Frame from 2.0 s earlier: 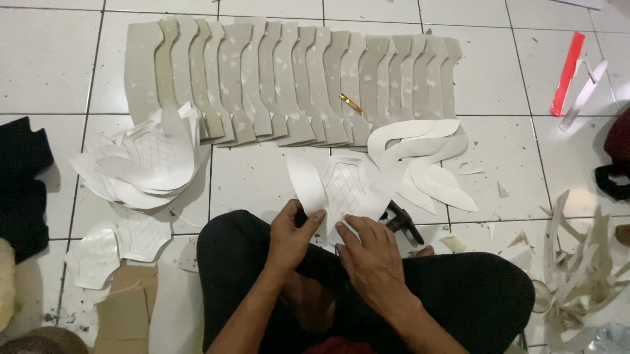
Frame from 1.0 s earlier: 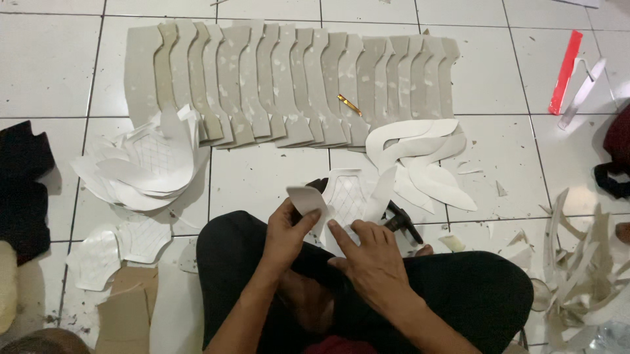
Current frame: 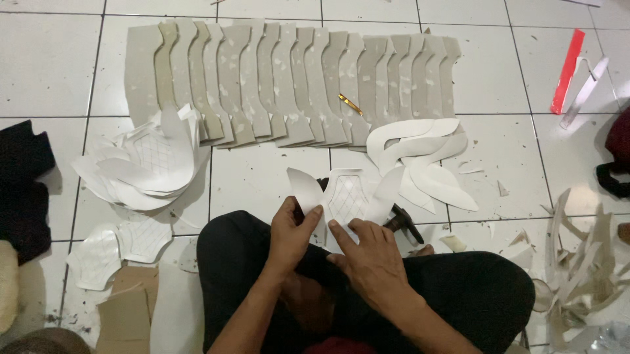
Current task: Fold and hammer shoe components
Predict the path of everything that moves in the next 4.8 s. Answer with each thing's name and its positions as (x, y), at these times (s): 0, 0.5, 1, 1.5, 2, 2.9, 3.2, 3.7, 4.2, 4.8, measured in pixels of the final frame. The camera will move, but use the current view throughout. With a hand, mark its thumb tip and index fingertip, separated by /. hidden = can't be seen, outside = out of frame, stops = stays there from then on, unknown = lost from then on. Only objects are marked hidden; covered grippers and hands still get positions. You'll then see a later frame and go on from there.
white shoe upper with quilted panel and curved trim: (346, 203) (347, 196) (348, 196) (336, 212) (327, 210) (323, 211) (340, 202) (344, 197) (356, 198) (347, 217)
dark hammer: (404, 222) (404, 222) (404, 222) (393, 216) (414, 206) (381, 213) (390, 233) (375, 239) (355, 223) (361, 202)
left hand: (318, 208)/(314, 209) (319, 209)/(307, 219) (322, 206)/(313, 214) (320, 212)/(306, 208) (309, 210)/(302, 205) (301, 217)/(296, 209) (320, 208)/(318, 204) (309, 205)/(315, 199) (319, 218)/(316, 196) (319, 219)/(319, 215)
right hand: (332, 256)/(333, 223) (321, 243)/(328, 205) (321, 244)/(325, 209) (379, 226)/(394, 228) (405, 218)/(418, 212) (371, 237)/(383, 209) (380, 253)/(392, 223) (367, 258)/(377, 224) (352, 244)/(358, 210) (356, 224)/(364, 206)

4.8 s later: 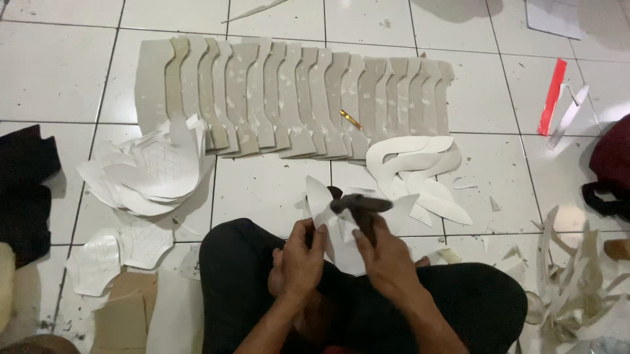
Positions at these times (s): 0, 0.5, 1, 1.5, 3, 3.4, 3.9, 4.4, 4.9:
white shoe upper with quilted panel and curved trim: (346, 226) (331, 228) (330, 232) (334, 247) (151, 163) stops
dark hammer: (361, 211) (423, 225) (408, 228) (388, 237) stops
left hand: (321, 227)/(321, 223) (305, 226)/(309, 227) (303, 223)/(301, 209) (308, 241)/(308, 222) (274, 244)/(259, 225) (264, 242)/(262, 239) (273, 289)/(273, 267) (318, 316)/(317, 300) (323, 330)/(323, 319)
right hand: (357, 233)/(364, 216) (419, 227)/(410, 231) (401, 234)/(394, 233) (371, 260)/(368, 246) (331, 275)/(338, 275) (331, 277)/(338, 284) (330, 288)/(338, 289) (337, 330)/(339, 301) (340, 328)/(341, 301)

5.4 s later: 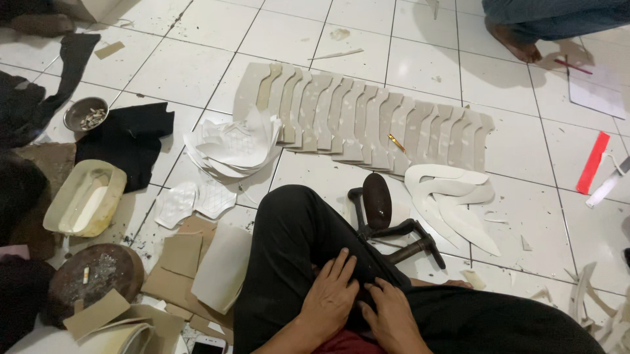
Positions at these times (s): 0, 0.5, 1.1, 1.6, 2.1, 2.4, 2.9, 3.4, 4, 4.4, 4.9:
white U-shaped trim strip: hidden hidden hidden hidden hidden hidden (462, 224) (464, 202) (475, 216) (478, 230) (491, 211)
white U-shaped trim strip: hidden hidden hidden hidden hidden hidden hidden hidden hidden (442, 271) (338, 208)
left hand: (351, 295)/(352, 287) (362, 303)/(360, 295) (356, 301)/(356, 300) (350, 290)/(352, 286) (347, 292)/(347, 294) (353, 289)/(352, 289) (357, 286)/(352, 284) (355, 281)/(353, 282) (421, 244)/(422, 217) (420, 261)/(435, 253) (351, 179)/(353, 184)
right hand: (361, 305)/(365, 284) (371, 304)/(369, 283) (365, 295)/(359, 277) (354, 281)/(346, 269) (435, 211)/(435, 210) (420, 192)/(434, 192) (418, 203)/(428, 201) (480, 170)/(492, 173) (480, 205)/(461, 203) (511, 242)/(477, 249) (476, 204)/(468, 212)

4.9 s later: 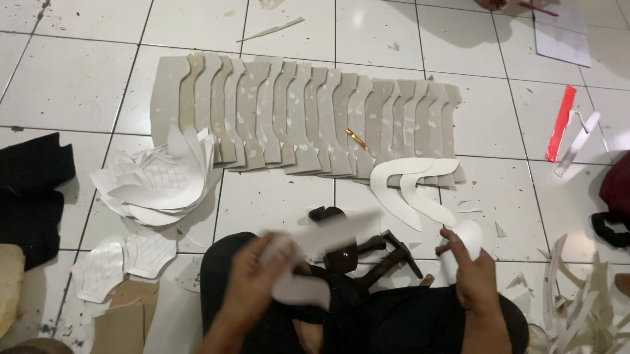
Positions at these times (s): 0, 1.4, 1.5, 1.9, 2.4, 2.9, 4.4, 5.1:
white U-shaped trim strip: (465, 241) (349, 267) (350, 268) (352, 271) (358, 269) (359, 271) (358, 278) (351, 300)
white U-shaped trim strip: (290, 256) (238, 217) stops
white quilted shoe panel: (151, 255) (151, 255) (151, 255) (151, 255) (151, 255) (151, 255) (193, 239) (159, 249)
left hand: (292, 248)/(296, 251) (323, 250)/(328, 238) (322, 250)/(328, 234) (322, 263)/(320, 243) (160, 258)/(153, 251) (152, 266)/(125, 267) (146, 235)/(141, 230) (105, 291)/(73, 306)
right hand: (447, 234)/(439, 242) (383, 253)/(374, 234) (382, 254)/(374, 235) (365, 265)/(373, 239) (363, 265)/(373, 242) (361, 266)/(369, 243) (364, 271)/(370, 252) (365, 285)/(360, 263)

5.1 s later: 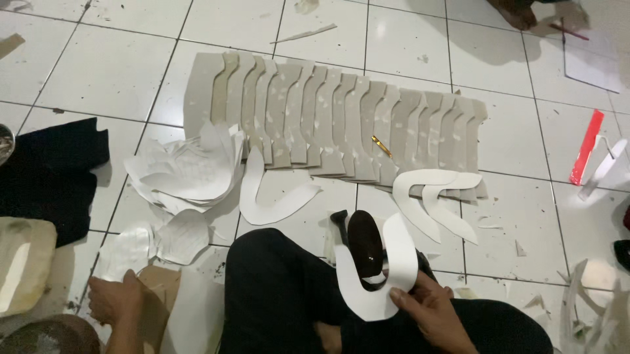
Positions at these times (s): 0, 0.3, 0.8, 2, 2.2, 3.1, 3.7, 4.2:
white U-shaped trim strip: (376, 305) (401, 314) (432, 321) (463, 348) (460, 348) (456, 343) (484, 307) (383, 289)
white quilted shoe panel: (126, 253) (124, 250) (154, 234) (369, 238) (367, 237) (372, 238) (378, 237) (379, 240)
left hand: (130, 273)/(99, 284) (119, 274)/(99, 276) (119, 241)/(105, 240) (367, 249)/(365, 240) (366, 245)/(361, 230) (358, 237)/(354, 219) (379, 273)/(383, 275) (374, 272)/(377, 243)
right hand: (391, 291)/(386, 269) (420, 301)/(419, 276) (453, 303)/(443, 286) (484, 329)/(479, 317) (479, 328)/(476, 316) (474, 327)/(473, 308) (503, 297)/(508, 274) (404, 289)/(401, 268)

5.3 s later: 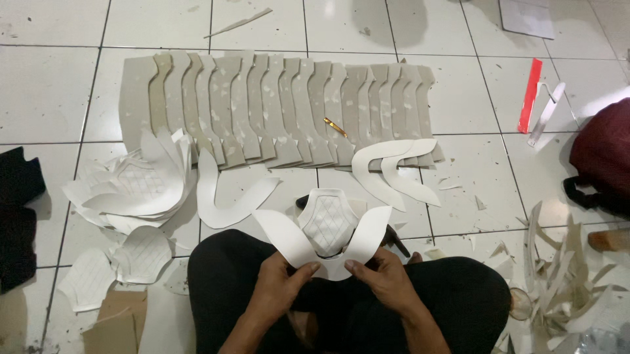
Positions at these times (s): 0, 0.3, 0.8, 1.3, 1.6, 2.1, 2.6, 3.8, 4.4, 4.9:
left hand: (317, 266)/(315, 254) (315, 265)/(315, 249) (320, 267)/(320, 252) (316, 265)/(314, 252) (316, 266)/(315, 250) (315, 269)/(313, 257) (314, 260)/(314, 245) (315, 259)/(315, 247) (316, 258)/(315, 243) (316, 252)/(315, 246)
right hand: (348, 264)/(346, 256) (347, 263)/(344, 253) (349, 261)/(347, 252) (350, 262)/(347, 252) (348, 268)/(347, 256) (349, 270)/(346, 261) (346, 259)/(343, 246) (347, 256)/(345, 242) stops

